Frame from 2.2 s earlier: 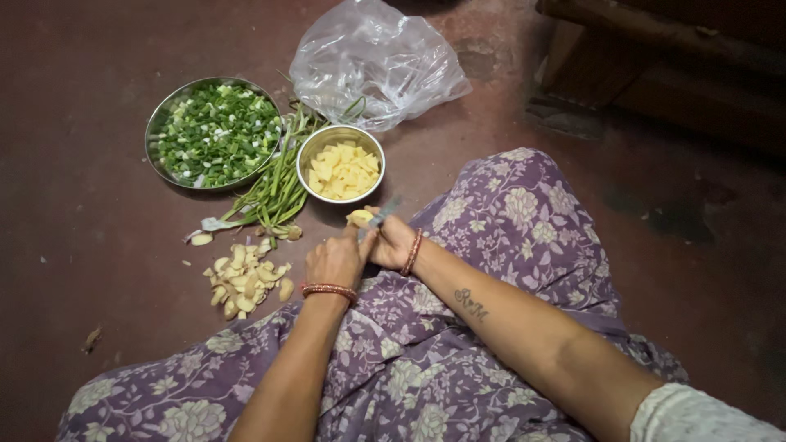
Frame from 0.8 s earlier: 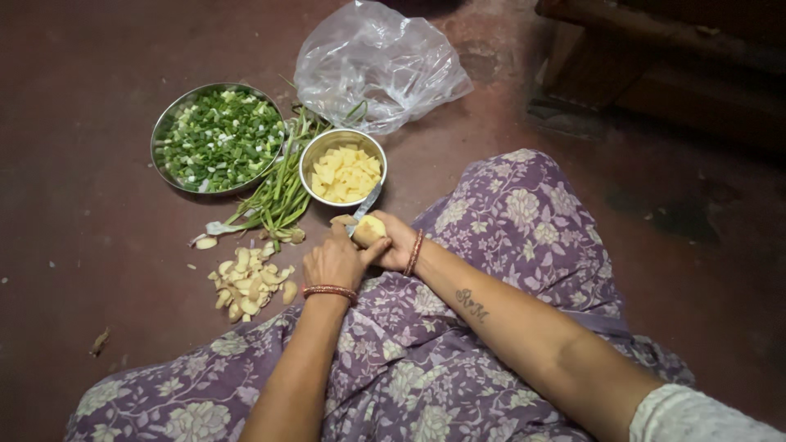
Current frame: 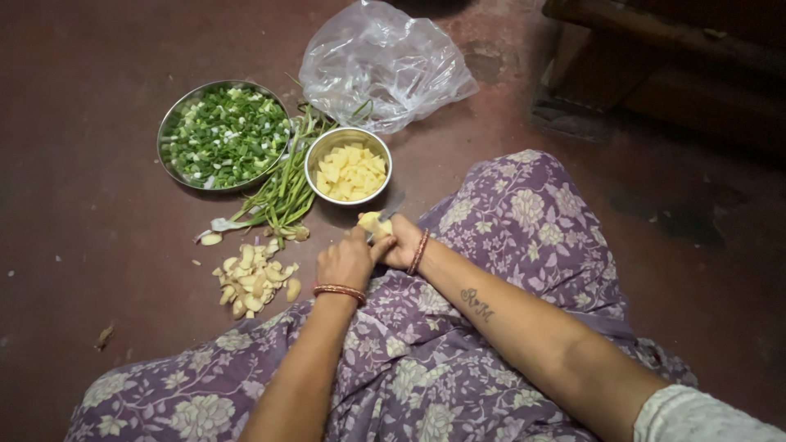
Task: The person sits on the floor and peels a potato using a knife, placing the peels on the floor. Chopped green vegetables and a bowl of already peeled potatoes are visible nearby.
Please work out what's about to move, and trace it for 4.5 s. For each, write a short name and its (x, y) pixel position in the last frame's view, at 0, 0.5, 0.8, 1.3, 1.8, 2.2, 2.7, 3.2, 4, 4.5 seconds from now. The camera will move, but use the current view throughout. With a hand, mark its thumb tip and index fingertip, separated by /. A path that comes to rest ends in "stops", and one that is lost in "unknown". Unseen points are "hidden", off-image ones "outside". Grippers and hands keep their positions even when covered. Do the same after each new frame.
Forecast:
potato: (377, 226) (378, 222) (373, 221) (367, 228) (371, 237) (372, 239) (376, 242) (376, 242) (372, 238) (369, 242)
small kitchen knife: (378, 223) (390, 218) (384, 209) (351, 217) (336, 205) (355, 211) (363, 217) (366, 218) (366, 218) (356, 213)
left hand: (392, 241)/(356, 241) (387, 232)/(362, 235) (378, 221)/(366, 235) (346, 241)/(329, 250) (302, 256)/(310, 233) (376, 254)/(338, 252) (385, 257)/(348, 258) (379, 254)/(351, 255) (370, 246)/(347, 254) (383, 262)/(342, 248)
right hand: (374, 220)/(364, 219) (375, 216)/(381, 221) (384, 214)/(377, 221) (381, 205)/(359, 219) (371, 210)/(355, 222) (366, 214)/(354, 228) (362, 223)/(350, 239) (366, 220)/(352, 237) (369, 213)/(355, 225) (366, 221)/(352, 232)

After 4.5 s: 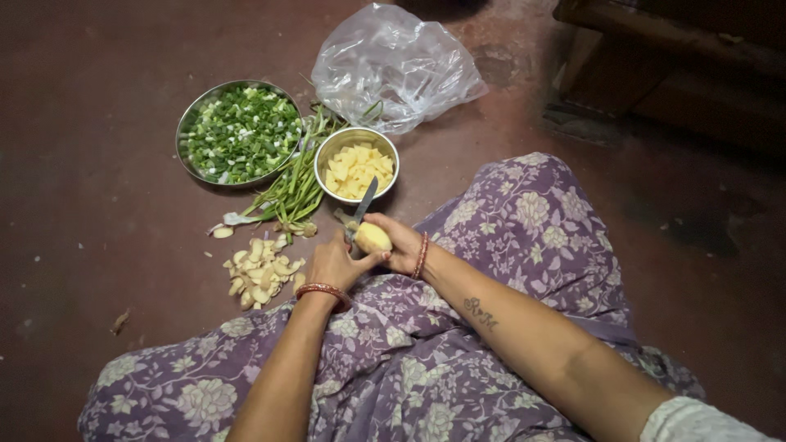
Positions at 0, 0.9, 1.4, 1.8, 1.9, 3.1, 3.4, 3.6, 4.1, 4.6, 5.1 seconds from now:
small kitchen knife: (361, 209) (381, 224) (367, 210) (368, 208) (367, 207) (368, 216) (374, 215) (384, 219) (363, 205) (331, 205) (366, 206)
left hand: (386, 259)/(346, 243) (383, 244)/(361, 238) (388, 250)/(346, 237) (395, 254)/(353, 221) (395, 254)/(353, 224) (386, 240)/(337, 214) (388, 241)/(352, 241) (388, 241)/(355, 245) (352, 220)/(337, 249) (340, 237)/(314, 241) (363, 233)/(348, 233)
right hand: (371, 217)/(357, 228) (376, 210)/(364, 219) (377, 210)/(364, 221) (371, 220)/(358, 229) (368, 220)/(356, 230) (378, 209)/(364, 221) (376, 213)/(362, 218) (374, 212)/(366, 214) (388, 209)/(365, 214) (381, 202)/(364, 213) (372, 209)/(362, 221)

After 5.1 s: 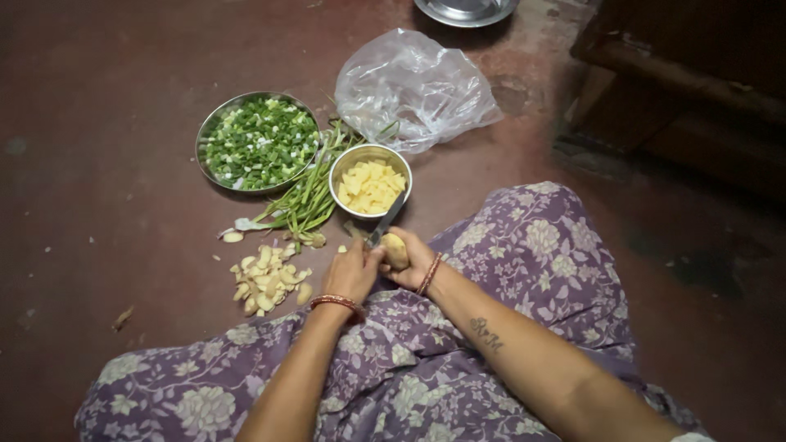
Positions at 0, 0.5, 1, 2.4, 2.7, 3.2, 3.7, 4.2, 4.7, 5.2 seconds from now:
small kitchen knife: (383, 223) (384, 228) (387, 235) (369, 238) (379, 221) (379, 225) (383, 238) (404, 238) (369, 229) (371, 240)
left hand: (380, 250)/(364, 249) (399, 259)/(367, 261) (400, 262)/(374, 245) (360, 254)/(353, 248) (387, 252)/(359, 244) (400, 252)/(366, 258) (397, 248)/(378, 242) (401, 260)/(384, 259) (369, 255)/(348, 256) (385, 260)/(363, 249)
right hand: (388, 227)/(378, 238) (380, 233)/(371, 242) (384, 229)/(381, 240) (394, 220)/(379, 240) (393, 226)/(380, 241) (394, 224)/(384, 240) (391, 232)/(385, 234) (404, 212)/(370, 237) (403, 221)/(380, 227) (393, 226)/(378, 234)

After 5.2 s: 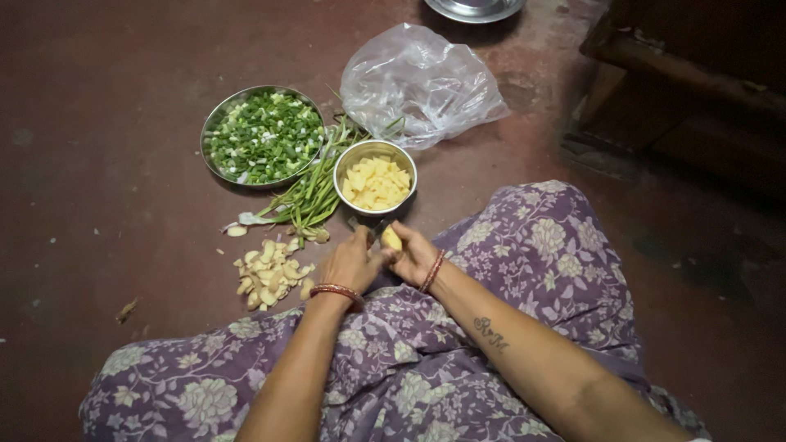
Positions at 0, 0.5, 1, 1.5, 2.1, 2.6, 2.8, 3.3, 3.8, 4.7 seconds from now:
small kitchen knife: (375, 233) (384, 220) (384, 226) (383, 231) (402, 227) (393, 222) (401, 226) (389, 223) (390, 221) (402, 234)
left hand: (388, 254)/(366, 243) (399, 266)/(364, 240) (399, 265)/(370, 251) (400, 262)/(370, 253) (395, 251)/(370, 247) (393, 243)/(361, 244) (395, 242)/(368, 246) (407, 257)/(365, 246) (409, 258)/(370, 244) (407, 251)/(378, 247)

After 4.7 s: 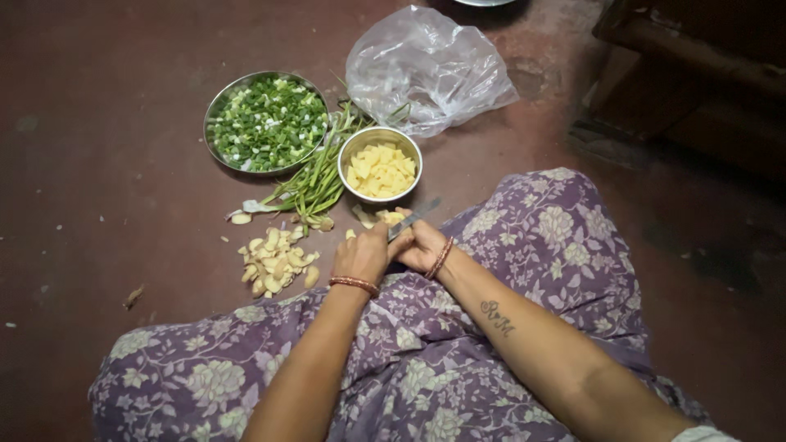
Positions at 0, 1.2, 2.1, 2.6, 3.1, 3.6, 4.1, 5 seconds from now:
small kitchen knife: (407, 222) (407, 217) (412, 219) (396, 215) (397, 208) (397, 220) (398, 224) (419, 225)
left hand: (412, 239)/(382, 235) (412, 237)/(383, 228) (407, 237)/(382, 229) (415, 243)/(370, 222) (420, 246)/(375, 232) (418, 240)/(378, 233) (416, 242)/(378, 231) (417, 238)/(393, 237)
right hand: (397, 207)/(387, 214) (399, 208)/(389, 213) (401, 210)/(405, 215) (416, 203)/(392, 216) (407, 198)/(391, 212) (404, 206)/(396, 212) (403, 209)/(397, 215) (408, 212)/(410, 216)

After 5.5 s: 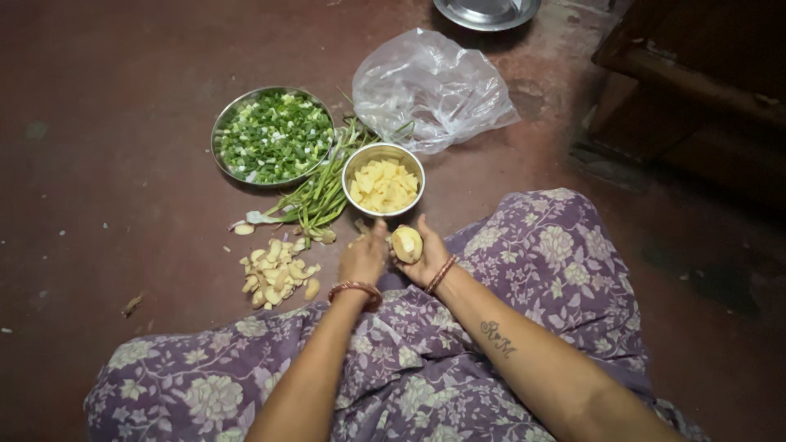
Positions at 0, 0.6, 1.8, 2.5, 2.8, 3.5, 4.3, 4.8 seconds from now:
small kitchen knife: (379, 226) (316, 207) (399, 224) (397, 236) (400, 225) (404, 233) (394, 232) (404, 234)
left hand: (381, 221)/(381, 236) (327, 213)/(332, 224) (409, 253)/(378, 244) (412, 252)/(386, 240) (416, 264)/(374, 251) (412, 254)/(382, 250) (408, 251)/(375, 244) (410, 255)/(383, 255)
right hand: (423, 214)/(398, 226) (414, 215)/(397, 229) (405, 222)/(386, 222) (410, 221)/(386, 226) (407, 223)/(390, 229) (414, 226)/(397, 224) (412, 223)/(389, 223) (423, 221)/(394, 221)

